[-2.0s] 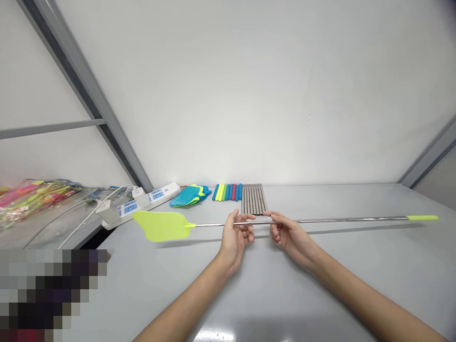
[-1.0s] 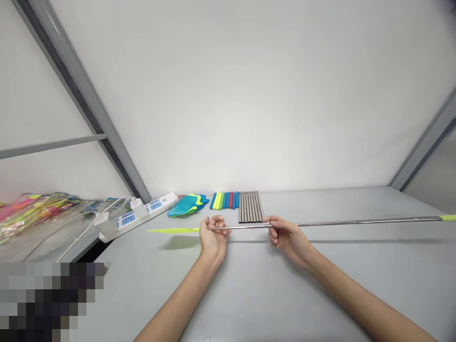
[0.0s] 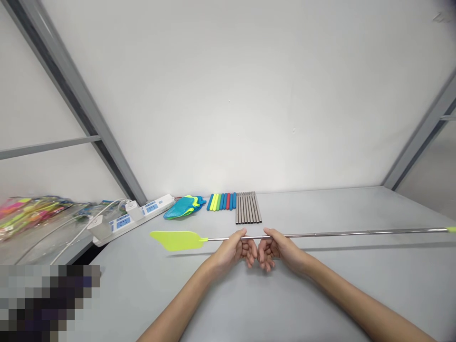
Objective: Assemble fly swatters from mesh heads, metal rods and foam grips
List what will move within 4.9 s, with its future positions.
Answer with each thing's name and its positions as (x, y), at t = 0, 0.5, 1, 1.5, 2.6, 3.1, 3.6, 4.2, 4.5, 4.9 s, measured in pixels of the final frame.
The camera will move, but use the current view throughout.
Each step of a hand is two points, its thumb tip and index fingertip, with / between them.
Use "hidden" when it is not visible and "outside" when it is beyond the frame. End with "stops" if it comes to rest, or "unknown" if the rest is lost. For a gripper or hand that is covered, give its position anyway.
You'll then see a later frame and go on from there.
fly swatter with neon yellow mesh head and metal shaft: (299, 236) (298, 237) (297, 240) (289, 233) (289, 227) (290, 234) (292, 242) (297, 246) stops
left hand: (247, 228)/(257, 256) (252, 235)/(251, 264) (256, 239)/(256, 269) (256, 232)/(261, 260) (248, 230)/(256, 253) (251, 235)/(261, 261) (257, 241)/(268, 278) (253, 236)/(263, 266) (220, 222)/(229, 226) (200, 217)/(210, 217)
right hand: (265, 228)/(262, 259) (264, 234)/(271, 272) (262, 240)/(273, 281) (262, 231)/(276, 251) (274, 223)/(283, 250) (270, 230)/(280, 262) (265, 237)/(271, 277) (260, 237)/(272, 267) (261, 235)/(273, 263) (261, 233)/(272, 260)

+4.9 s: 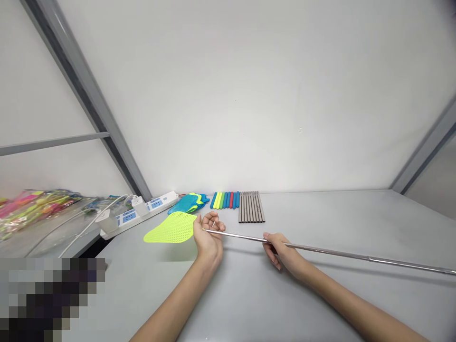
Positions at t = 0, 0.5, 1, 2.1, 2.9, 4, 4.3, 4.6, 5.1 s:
fly swatter with neon yellow mesh head and metal shaft: (299, 247) (306, 246) (308, 245) (302, 252) (303, 234) (308, 226) (309, 229) (315, 224) (314, 228)
left hand: (204, 215)/(214, 215) (219, 218)/(228, 217) (233, 222)/(249, 220) (265, 247)/(279, 243) (243, 226)/(264, 230) (213, 214)/(222, 215) (203, 221)/(215, 215) (214, 219)/(227, 215) (218, 221)/(231, 224)
right hand: (265, 232)/(275, 260) (271, 233)/(277, 266) (271, 234)/(280, 266) (263, 246)/(269, 296) (272, 226)/(282, 249) (276, 216)/(285, 237) (273, 220)/(280, 239) (279, 216)/(283, 235) (282, 220)/(284, 235)

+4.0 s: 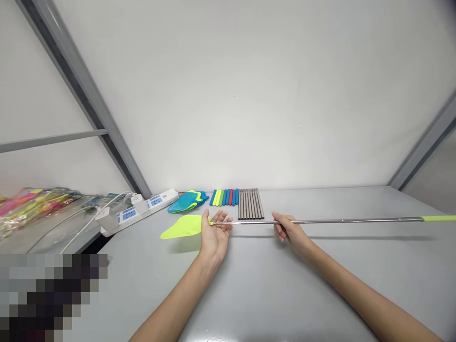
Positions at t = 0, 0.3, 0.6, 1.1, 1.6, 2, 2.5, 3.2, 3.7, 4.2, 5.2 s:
fly swatter with neon yellow mesh head and metal shaft: (306, 221) (307, 224) (313, 220) (312, 223) (312, 224) (310, 224) (311, 224) (310, 226) (310, 229) (310, 233) (311, 241)
left hand: (212, 211)/(221, 211) (202, 218)/(214, 212) (214, 216)/(226, 212) (217, 218)/(231, 221) (219, 223)/(231, 227) (220, 225)/(231, 228) (221, 223)/(232, 227) (219, 225)/(231, 230) (220, 230)/(232, 235) (221, 231)/(235, 237) (227, 235)/(242, 242)
right hand: (275, 213)/(284, 232) (272, 216)/(279, 235) (278, 212)/(282, 231) (281, 216)/(283, 230) (284, 218)/(288, 233) (284, 218)/(289, 233) (283, 219)/(288, 233) (278, 220)/(282, 238) (273, 224)/(277, 245) (271, 226)/(274, 248) (265, 232)/(266, 255)

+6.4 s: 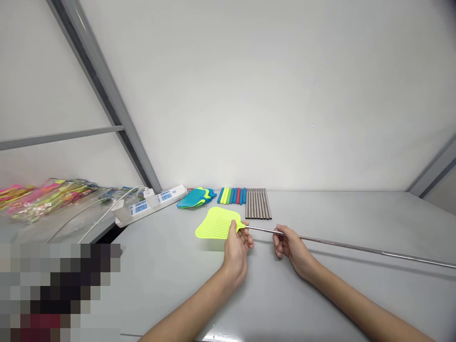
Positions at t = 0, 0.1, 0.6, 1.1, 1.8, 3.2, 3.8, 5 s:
left hand: (236, 220)/(246, 223) (236, 221)/(247, 224) (235, 222)/(249, 224) (241, 226)/(251, 229) (240, 236)/(254, 240) (250, 238)/(269, 243) (251, 241)/(276, 268) (244, 231)/(260, 245)
right hand: (277, 225)/(278, 244) (277, 225)/(278, 243) (291, 220)/(298, 237) (292, 223)/(298, 240) (290, 227)/(295, 246) (281, 230)/(282, 252) (276, 230)/(278, 256) (272, 230)/(282, 246)

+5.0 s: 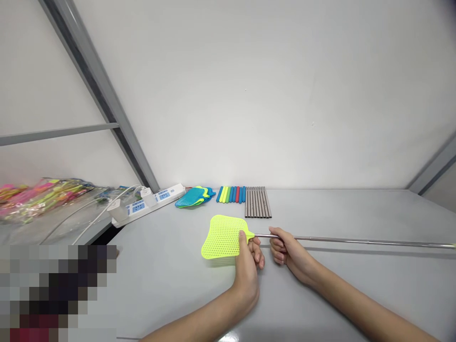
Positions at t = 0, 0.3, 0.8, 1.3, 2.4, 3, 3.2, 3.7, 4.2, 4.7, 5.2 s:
fly swatter with neon yellow mesh head and metal shaft: (328, 239) (325, 224) (334, 220) (321, 221) (314, 231) (316, 233) (316, 233) (321, 237) (319, 235) (320, 234) (321, 231)
left hand: (244, 231)/(260, 244) (237, 226)/(254, 238) (241, 225)/(254, 237) (228, 221)/(241, 230) (236, 228)/(248, 242) (236, 230)/(248, 243) (236, 230)/(248, 243) (240, 231)/(253, 246) (241, 231)/(254, 247) (238, 229)/(253, 244) (239, 226)/(252, 239)
right hand: (272, 229)/(282, 246) (288, 216)/(297, 230) (306, 208)/(314, 225) (319, 208)/(324, 223) (317, 219)/(318, 228) (314, 221)/(316, 231) (314, 221)/(316, 232) (308, 223)/(310, 235) (310, 223)/(310, 235) (307, 222)/(308, 232) (301, 221)/(304, 229)

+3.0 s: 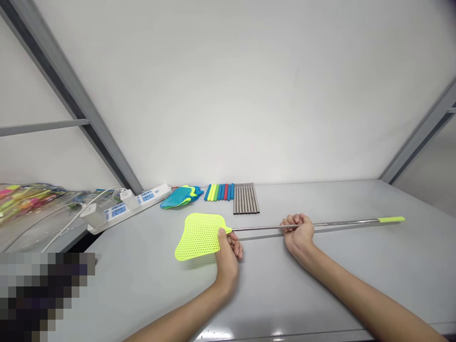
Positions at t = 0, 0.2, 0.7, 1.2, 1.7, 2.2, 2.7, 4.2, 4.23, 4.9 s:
fly swatter with neon yellow mesh head and metal shaft: (299, 225) (299, 225) (304, 229) (302, 228) (303, 226) (304, 223) (309, 222) (286, 222) (286, 222) (294, 219)
left hand: (222, 228)/(235, 240) (223, 229)/(235, 241) (227, 229)/(240, 243) (228, 229)/(241, 243) (225, 228)/(240, 241) (226, 224)/(239, 236) (225, 221)/(234, 229) (243, 215)/(231, 200) (243, 215)/(231, 200) (227, 209)/(214, 203)
right hand: (299, 214)/(300, 224) (299, 214)/(300, 224) (293, 217)/(294, 228) (294, 217)/(295, 228) (291, 216)/(293, 226) (287, 215)/(289, 222) (280, 215)/(282, 220) (274, 214)/(274, 221) (274, 214)/(274, 222) (275, 213)/(268, 208)

